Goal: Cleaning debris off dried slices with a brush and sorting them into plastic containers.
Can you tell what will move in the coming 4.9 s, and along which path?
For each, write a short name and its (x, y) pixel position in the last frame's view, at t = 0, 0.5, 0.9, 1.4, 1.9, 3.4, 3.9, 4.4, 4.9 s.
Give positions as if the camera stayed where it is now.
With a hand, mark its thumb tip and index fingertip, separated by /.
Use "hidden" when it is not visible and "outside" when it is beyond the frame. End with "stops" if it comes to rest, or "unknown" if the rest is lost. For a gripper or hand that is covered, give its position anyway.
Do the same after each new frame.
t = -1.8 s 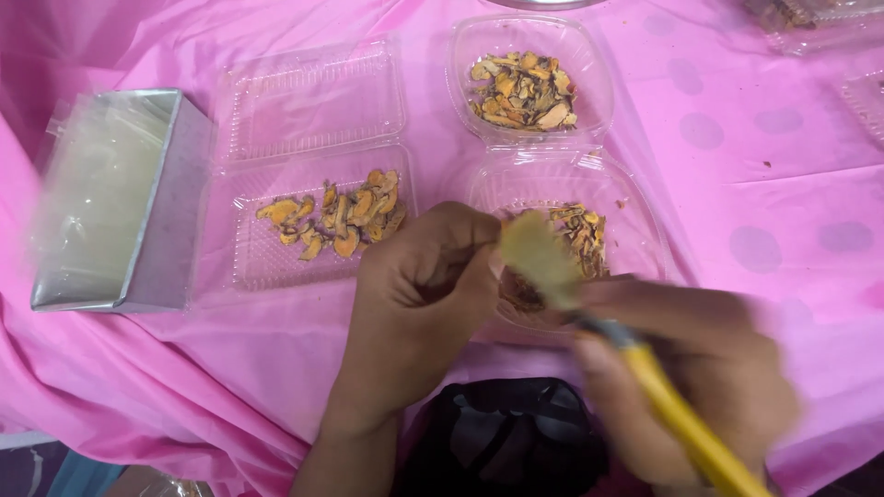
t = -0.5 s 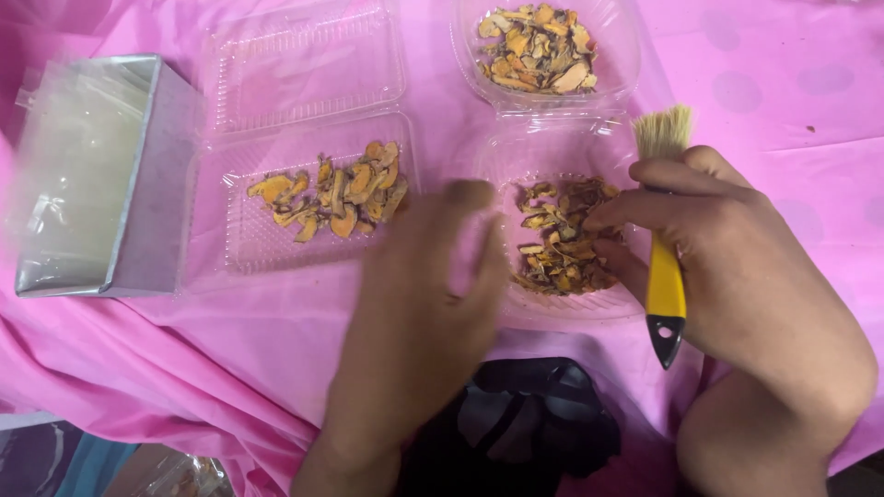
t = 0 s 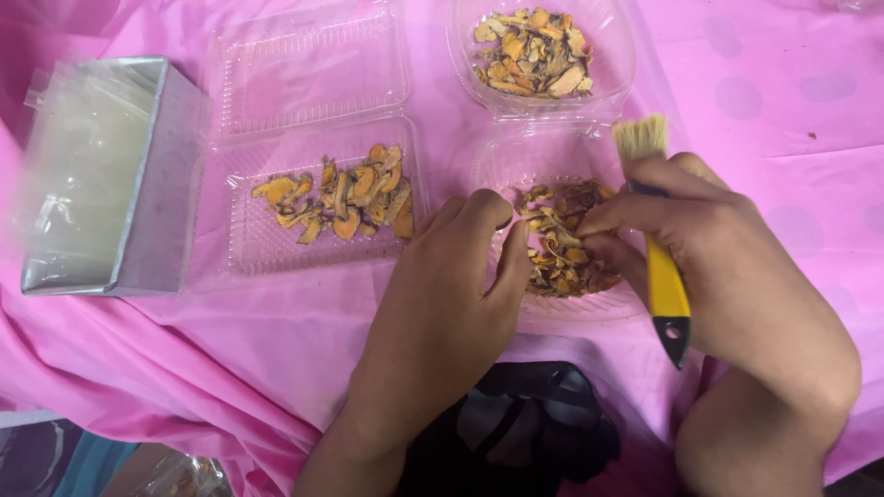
yellow-handled brush: (658, 246) (686, 280) (654, 293) (719, 331) (662, 339) (708, 355) (686, 329) (688, 309) (727, 303)
curled dried yellow slice: (576, 235) (563, 233) (554, 227) (543, 230) (518, 213) (535, 217) (571, 239) (607, 261) (627, 281)
left hand: (523, 233)/(509, 253) (560, 251)/(556, 266) (550, 250)/(536, 271) (531, 265)/(500, 284) (516, 224)/(509, 241) (529, 245)/(523, 263) (572, 291)/(577, 273) (571, 288)/(585, 288) (581, 307)/(611, 295)
right hand: (605, 243)/(581, 241) (593, 232)/(594, 218) (571, 238)/(575, 221) (652, 305)/(630, 263) (608, 339)/(606, 275) (607, 300)/(607, 268) (580, 301)/(586, 268) (588, 283)/(602, 262) (648, 271)/(632, 273)

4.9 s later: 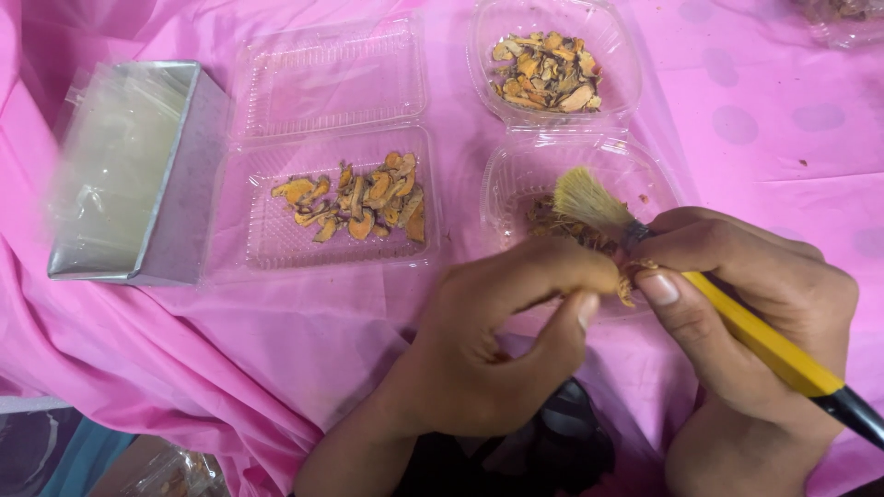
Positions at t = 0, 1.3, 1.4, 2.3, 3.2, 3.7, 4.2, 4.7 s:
yellow-handled brush: (718, 304) (746, 331) (670, 347) (675, 354) (673, 359) (665, 228) (629, 208) (677, 207)
curled dried yellow slice: (628, 280) (554, 253) (528, 241) (534, 227) (536, 227) hidden hidden hidden
left hand: (586, 301)/(613, 291) (535, 266)/(527, 273) (534, 261)/(531, 263) (521, 243)/(531, 241) (524, 251)/(543, 235) (354, 198)/(349, 217) (502, 243)/(496, 245) (502, 232)/(499, 247)
right hand: (648, 273)/(632, 276) (695, 340)/(704, 297) (653, 343)/(665, 290) (617, 328)/(619, 296) (621, 320)/(611, 288) (653, 224)/(594, 209) (605, 230)/(588, 223) (633, 228)/(621, 199)

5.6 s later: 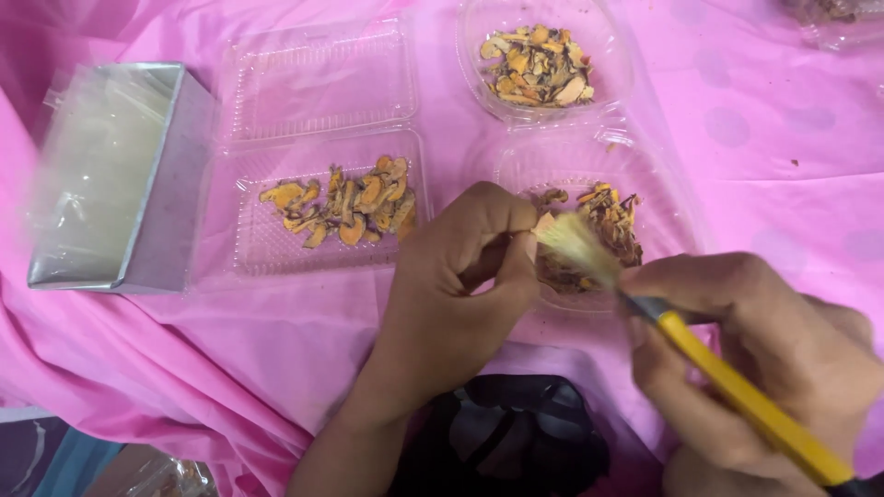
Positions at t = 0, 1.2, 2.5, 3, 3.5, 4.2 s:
yellow-handled brush: (693, 348) (684, 354) (711, 348) (650, 292) (691, 316) (741, 360)
broad dried orange slice: (544, 226) (545, 213) (540, 220) (569, 238) (587, 264) (547, 239)
left hand: (524, 253)/(526, 261) (525, 232)/(530, 247) (522, 231)/(526, 247) (550, 253)/(555, 268) (565, 267)/(571, 289) (529, 254)/(524, 264)
right hand: (642, 310)/(642, 286) (632, 308)/(616, 289) (636, 287)/(615, 276) (574, 250)/(586, 235) (596, 262)/(605, 260) (650, 340)/(638, 280)

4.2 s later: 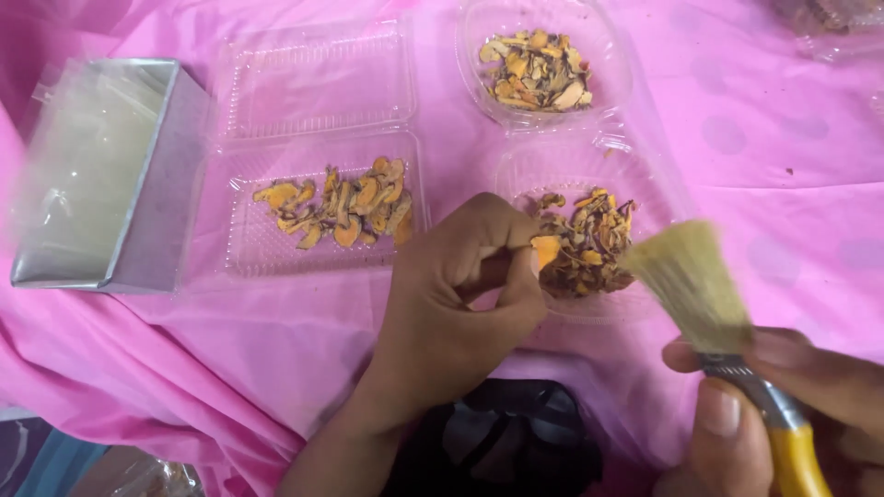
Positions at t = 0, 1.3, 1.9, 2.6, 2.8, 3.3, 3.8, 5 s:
yellow-handled brush: (739, 376) (748, 237) (732, 257) (613, 241) (629, 242) (661, 262) (637, 260) (650, 350)
rounded clear clamshell container of slices: (575, 181) (577, 184) (563, 199) (544, 197) stops
pale dried slice: hidden hidden hidden hidden hidden (571, 255) (538, 253) (523, 237)
left hand: (527, 265)/(522, 275) (360, 224)/(364, 137) (513, 258)/(514, 246) (467, 279)/(483, 263) (466, 265)/(481, 245) (555, 274)/(560, 282) (529, 276)/(523, 286) (508, 250)/(510, 254)
right hand: (648, 354)/(636, 293) (711, 228)/(690, 179) (687, 219)/(666, 161) (574, 268)/(550, 247) (573, 264)/(563, 254) (591, 272)/(587, 273) (558, 263)/(536, 249) (586, 337)/(594, 300)

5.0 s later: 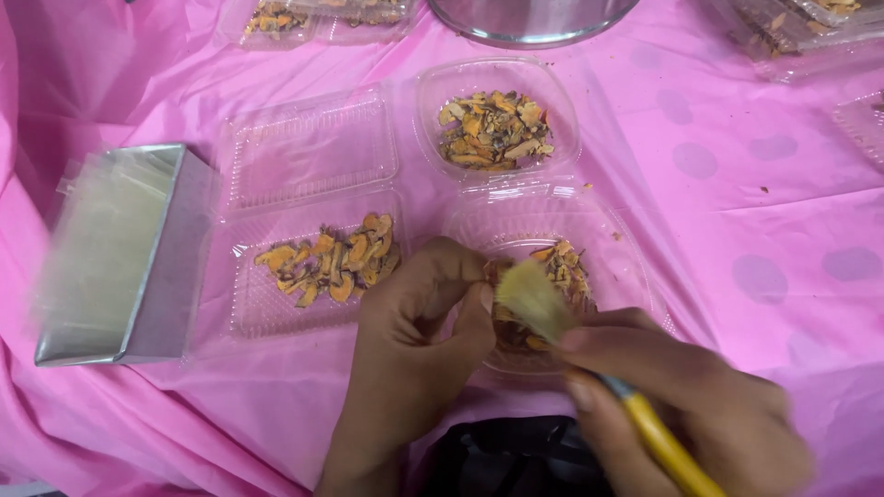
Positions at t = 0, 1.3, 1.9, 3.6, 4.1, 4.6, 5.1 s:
yellow-handled brush: (617, 387) (614, 388) (586, 395) hidden (568, 266) (599, 302) (668, 365)
pale dried slice: (497, 283) (526, 315) (494, 288) hidden hidden hidden hidden
left hand: (486, 296)/(485, 300) (515, 331)/(514, 340) (506, 309)/(496, 314) (478, 287)/(506, 263) (470, 295)/(491, 278) (484, 289)/(485, 274) (489, 277)/(492, 282)
right hand: (559, 377)/(562, 341) (551, 360)/(530, 333) (571, 377)/(555, 357) unknown

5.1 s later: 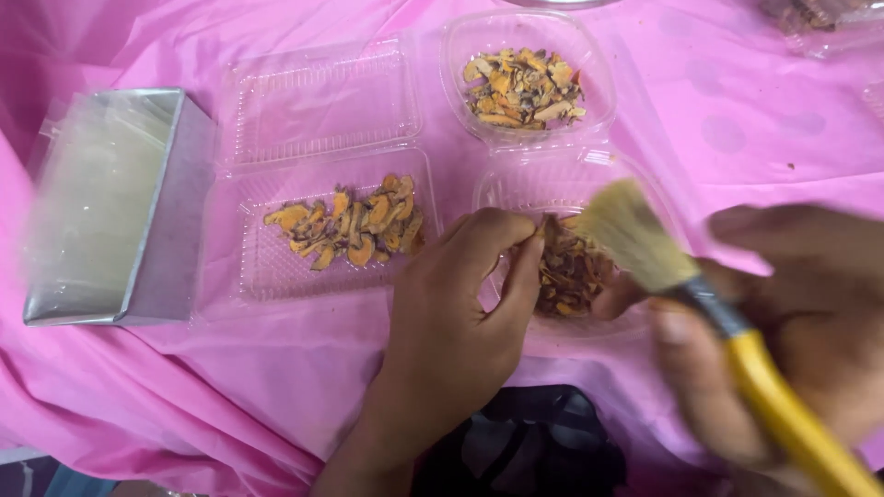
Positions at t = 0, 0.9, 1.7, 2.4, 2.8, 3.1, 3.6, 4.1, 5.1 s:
yellow-handled brush: (732, 338) (693, 328) (736, 332) (672, 355) (693, 302) (727, 307) (730, 309) (678, 369) (710, 370)
small dried yellow slice: (544, 225) (558, 227) (568, 230) (562, 233) (593, 259) (608, 277) (607, 271) (558, 246) (550, 246)
left hand: (531, 244)/(534, 250) (536, 247)/(544, 245) (547, 252)/(559, 234) (555, 249)/(563, 228) (577, 271)/(590, 266) (591, 286)/(600, 246) (582, 285)/(598, 275) (543, 253)/(555, 260) (541, 257)/(549, 261)
right hand: (660, 289)/(697, 221) (655, 309)/(661, 265) (695, 309)/(679, 253) (667, 324)/(657, 272) (604, 280)/(621, 242) (637, 276)/(622, 265) (645, 262)/(653, 236) (640, 355)/(629, 321) (644, 339)/(668, 300)

